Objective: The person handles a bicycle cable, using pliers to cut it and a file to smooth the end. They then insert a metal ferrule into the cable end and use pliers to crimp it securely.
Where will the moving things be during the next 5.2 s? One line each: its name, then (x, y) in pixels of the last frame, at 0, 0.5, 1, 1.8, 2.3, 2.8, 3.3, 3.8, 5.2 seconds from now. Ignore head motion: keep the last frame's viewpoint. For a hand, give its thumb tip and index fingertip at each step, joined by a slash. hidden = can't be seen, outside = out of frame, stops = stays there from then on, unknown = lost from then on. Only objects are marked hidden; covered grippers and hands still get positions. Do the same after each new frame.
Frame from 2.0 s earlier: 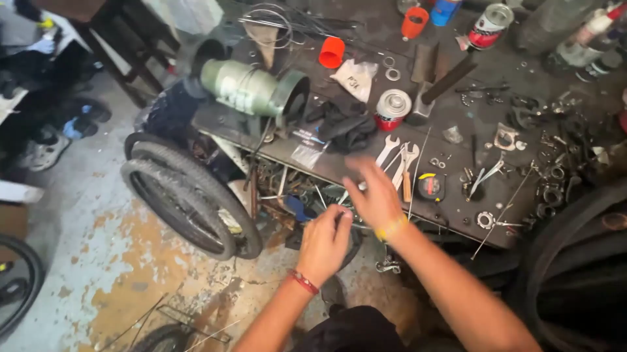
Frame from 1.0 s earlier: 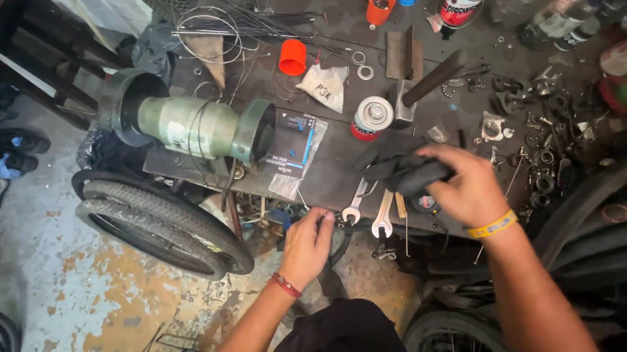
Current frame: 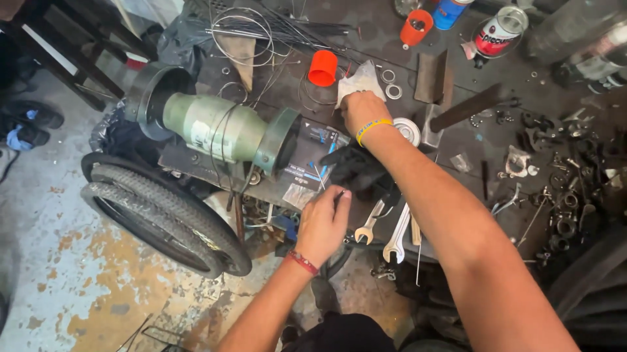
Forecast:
small white plastic bag: (361, 82) (368, 86) (341, 101) hidden hidden hidden hidden hidden hidden
thin steel bicycle cable: (319, 178) (307, 194) hidden hidden outside outside outside outside outside
left hand: (347, 194)/(347, 196) (334, 206)/(335, 207) (291, 284)/(298, 282) outside outside outside outside outside outside
right hand: (347, 114)/(345, 113) (337, 101)/(339, 100) (326, 135)/(339, 159) outside outside outside outside outside outside

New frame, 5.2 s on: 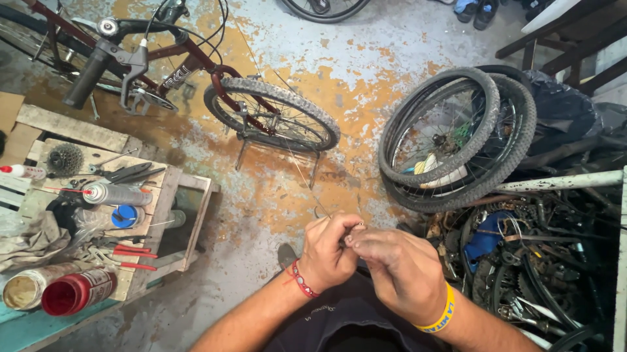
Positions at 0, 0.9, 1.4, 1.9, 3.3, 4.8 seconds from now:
black cutting pliers with red grips: (123, 251) (123, 251) (123, 251) (123, 251) (123, 243) (246, 224)
black cable housing: (346, 240) (232, 254) (137, 281) (131, 294) (129, 297) (228, 236)
thin steel bicycle cable: (319, 203) (168, 264) (117, 285) (115, 299) hidden (191, 198)
left hand: (355, 232)/(359, 228) (234, 240)/(238, 235) (134, 272)/(142, 270) (126, 286)/(137, 281) (125, 289)/(135, 284) (234, 232)/(232, 222)
right hand: (365, 253)/(358, 248) (248, 215)/(245, 210) (154, 239)/(152, 238) (147, 239)/(149, 234) (143, 250)/(152, 242) (290, 226)/(251, 205)

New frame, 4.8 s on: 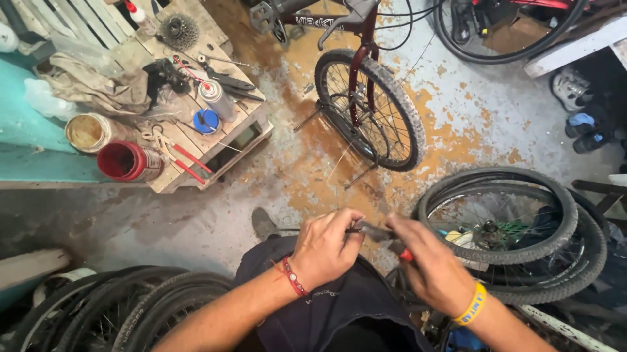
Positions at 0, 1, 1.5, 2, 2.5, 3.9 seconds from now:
black cable housing: (348, 231) (356, 216) (361, 218) (357, 219) (361, 215) (333, 234)
thin steel bicycle cable: (333, 174) (343, 190) (348, 192) (350, 197) (356, 194) (324, 197)
left hand: (356, 232)/(358, 221) (358, 221)/(349, 223) (360, 223)/(355, 220) (354, 225)/(343, 228) (357, 222)/(345, 224) (348, 229)/(346, 231)
right hand: (407, 259)/(390, 220) (384, 250)/(391, 211) (391, 252)/(399, 213) (360, 262)/(365, 256) (364, 257)/(371, 260) (365, 258)/(361, 247)

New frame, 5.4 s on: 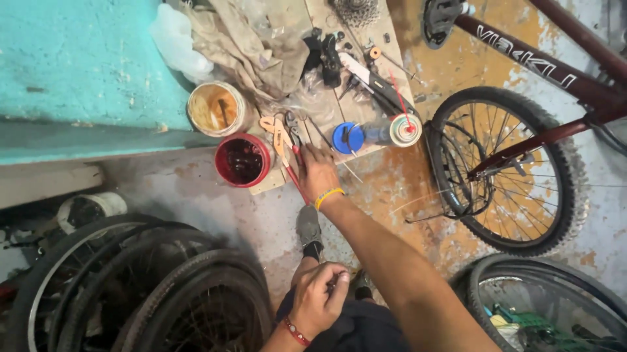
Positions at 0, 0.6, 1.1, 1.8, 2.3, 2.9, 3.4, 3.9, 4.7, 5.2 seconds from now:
black cutting pliers with red grips: (295, 139) (302, 153) stops
black cable housing: (333, 282) (366, 262) (340, 268) (337, 267) (341, 269) outside outside outside outside outside
left hand: (344, 274)/(344, 277) (379, 256)/(377, 260) (353, 259)/(352, 263) (349, 260)/(349, 264) (354, 263)/(353, 266) outside outside outside outside outside
right hand: (299, 160)/(301, 147) (362, 193)/(361, 195) (336, 168)/(336, 162) (331, 162)/(334, 162) (344, 187)/(353, 190) outside outside outside outside outside

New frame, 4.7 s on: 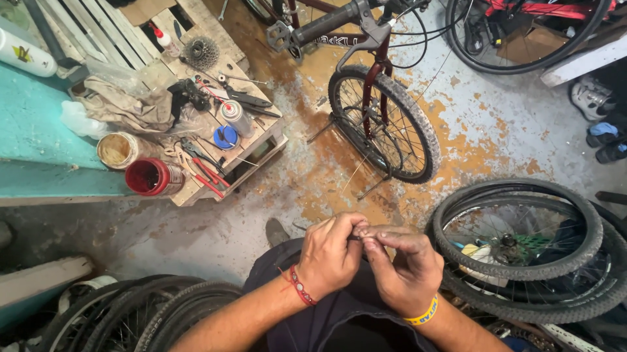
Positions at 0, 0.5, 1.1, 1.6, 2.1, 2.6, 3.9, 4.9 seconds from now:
black cable housing: (354, 237) (355, 232) (355, 236) (340, 225) (338, 244) (327, 244) (213, 232) (294, 255)
thin steel bicycle cable: (348, 183) (334, 201) (346, 183) (349, 182) (352, 181) (335, 173) hidden (258, 238)
left hand: (357, 233)/(362, 224) (360, 230)/(362, 222) (368, 224)/(366, 216) (350, 217)/(351, 212) (347, 231)/(351, 225) (337, 229)/(340, 224) (214, 222)/(221, 220) (301, 257)/(303, 249)
right hand: (367, 244)/(384, 241) (366, 235)/(377, 237) (362, 249)/(361, 245) (389, 250)/(390, 252) (357, 258)/(360, 256) (341, 255)/(345, 254) (232, 158)/(229, 156) (322, 257)/(318, 247)

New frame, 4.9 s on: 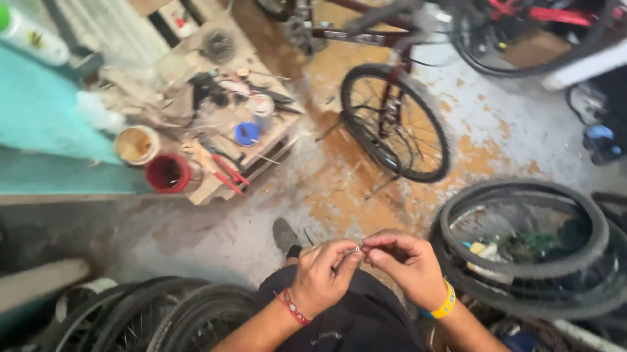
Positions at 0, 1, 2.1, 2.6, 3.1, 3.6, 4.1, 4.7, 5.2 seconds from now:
black cable housing: (348, 253) (476, 319) (473, 282) (542, 287) (530, 281) (531, 276) (503, 263) (434, 291) (426, 300)
thin steel bicycle cable: (309, 236) (460, 271) (437, 232) (497, 276) (481, 266) (479, 239) (479, 218) (485, 298) (479, 318)
small metal ferrule: (359, 248) (493, 325) (489, 278) (562, 273) (556, 269) (558, 266) (532, 256) (444, 293) (437, 301)
left hand: (357, 255)/(356, 248) (484, 318)/(488, 302) (483, 295)/(480, 277) (536, 306)/(525, 307) (510, 305)/(502, 301) (517, 288)/(512, 290) (516, 284)/(522, 275) (431, 297)/(442, 282) (422, 303)/(441, 292)
right hand: (371, 255)/(365, 245) (502, 333)/(498, 326) (484, 284)/(498, 282) (533, 285)/(574, 263) (535, 287)/(561, 268) (539, 284)/(580, 254) (471, 280)/(467, 267) (529, 328)/(528, 315) (534, 346)/(525, 334)

